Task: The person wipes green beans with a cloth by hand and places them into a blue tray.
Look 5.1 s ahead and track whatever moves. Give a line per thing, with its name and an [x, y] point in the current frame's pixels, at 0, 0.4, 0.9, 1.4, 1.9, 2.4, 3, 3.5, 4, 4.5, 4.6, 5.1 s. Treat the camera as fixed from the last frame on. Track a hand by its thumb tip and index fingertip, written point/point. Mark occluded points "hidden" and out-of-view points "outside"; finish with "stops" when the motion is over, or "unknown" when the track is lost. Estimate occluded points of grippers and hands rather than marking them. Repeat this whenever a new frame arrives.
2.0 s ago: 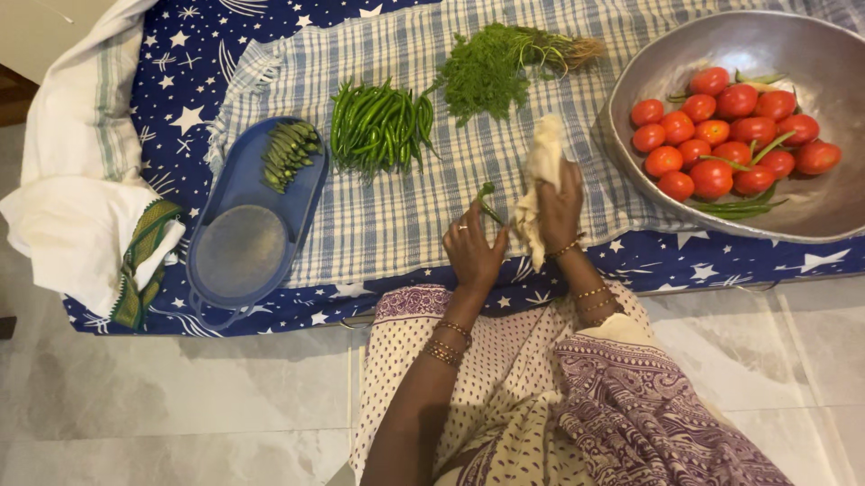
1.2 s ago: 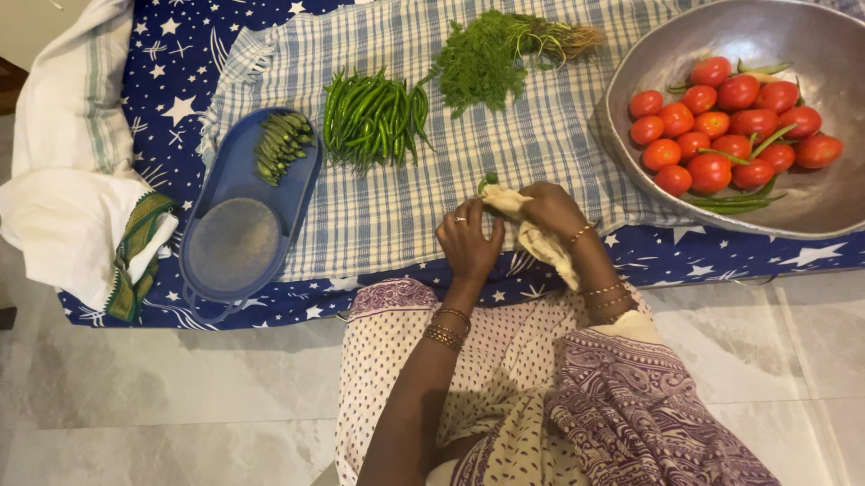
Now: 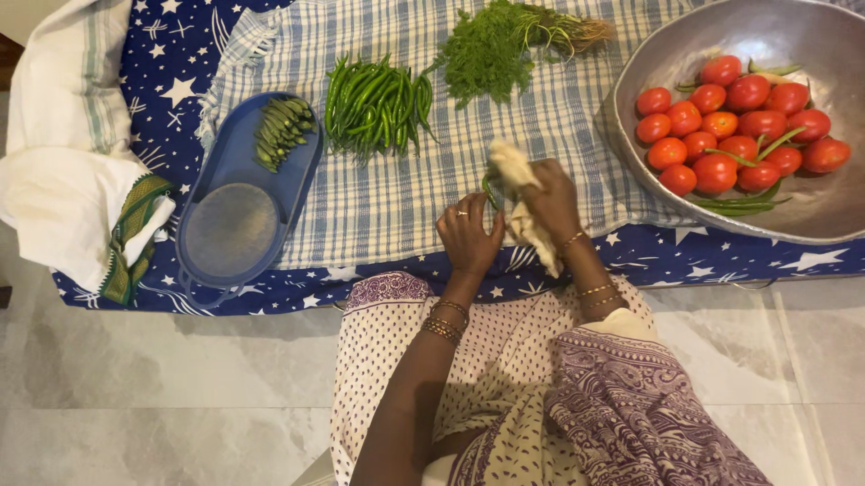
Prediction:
cream wiping cloth: [519, 197] [487, 196] [501, 208] [547, 196] [555, 185] [522, 161] [504, 170] [505, 192] [509, 168] [510, 184] [527, 176] [520, 171]
curved green bean: [488, 190] [493, 173] [491, 175] [484, 180] [499, 174] [500, 177] [491, 187] [486, 187] [497, 183] [492, 183] [510, 181] [507, 189]
left hand: [500, 212]/[482, 194] [498, 218]/[477, 199] [499, 216]/[473, 194] [491, 209]/[482, 185] [486, 191]/[482, 186] [490, 196]/[488, 185] [487, 194]/[488, 186] [487, 199]/[481, 182] [488, 194]/[485, 186] [484, 192]/[484, 186] [489, 194]/[491, 188] [494, 193]/[495, 188]
right hand: [522, 186]/[522, 174] [494, 210]/[489, 189] [508, 220]/[503, 204] [553, 187]/[539, 168] [561, 176]/[555, 158] [533, 178]/[528, 152] [507, 195]/[498, 173] [521, 190]/[501, 174] [512, 190]/[507, 166] [525, 189]/[506, 167] [543, 179]/[529, 157] [523, 196]/[516, 175]

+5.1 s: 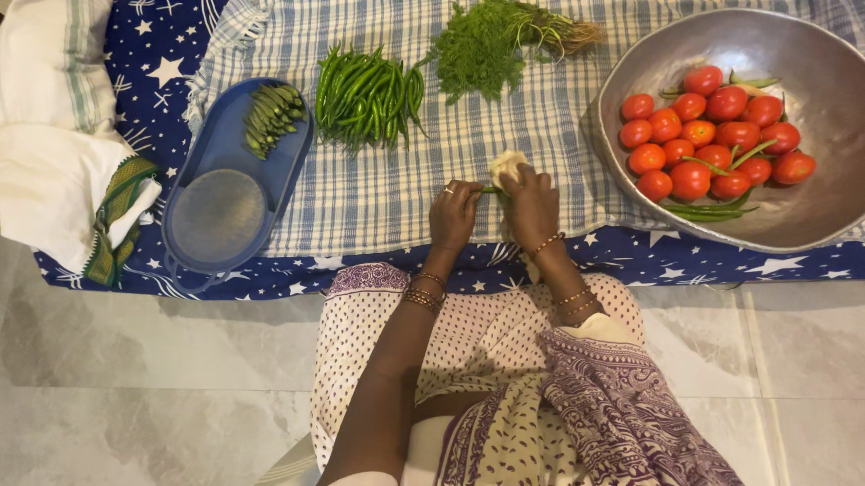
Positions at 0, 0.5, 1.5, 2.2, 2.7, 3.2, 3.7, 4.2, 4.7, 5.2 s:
cream wiping cloth: [506, 173] [494, 216] [479, 213] [503, 179] [502, 214] [507, 178] [497, 222] [506, 174] [494, 215] [501, 176]
curved green bean: [492, 190] [509, 176] [508, 177] [489, 191] [505, 169] [491, 191] [507, 171] [491, 189] [506, 168] [488, 189]
right hand: [507, 198]/[501, 177] [491, 211]/[483, 190] [483, 221]/[474, 199] [501, 205]/[502, 184] [509, 201]/[499, 181] [506, 215]/[508, 188] [504, 212]/[491, 190] [502, 196]/[508, 179] [503, 212]/[491, 192] [500, 200]/[499, 181]

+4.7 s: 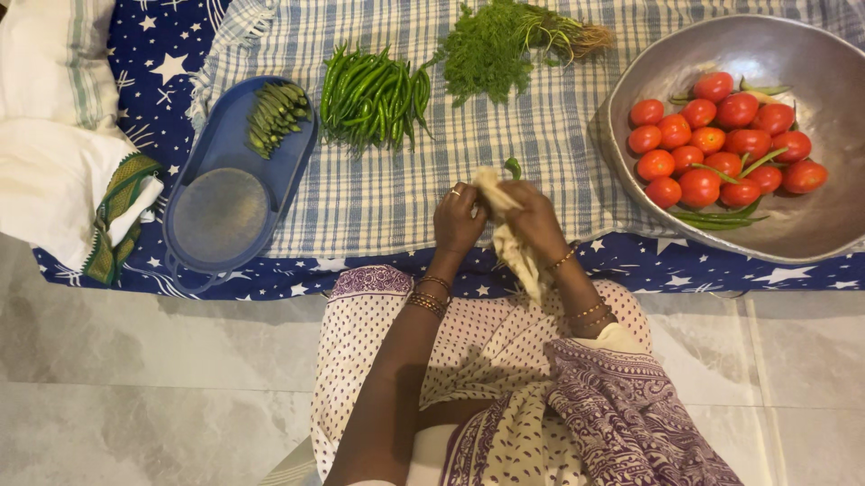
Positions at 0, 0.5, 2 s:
cream wiping cloth: [500, 219] [508, 180] [537, 203]
curved green bean: [514, 171] [495, 192] [509, 181]
right hand: [508, 216]/[497, 195] [506, 204]/[506, 185] [551, 194]/[554, 159]

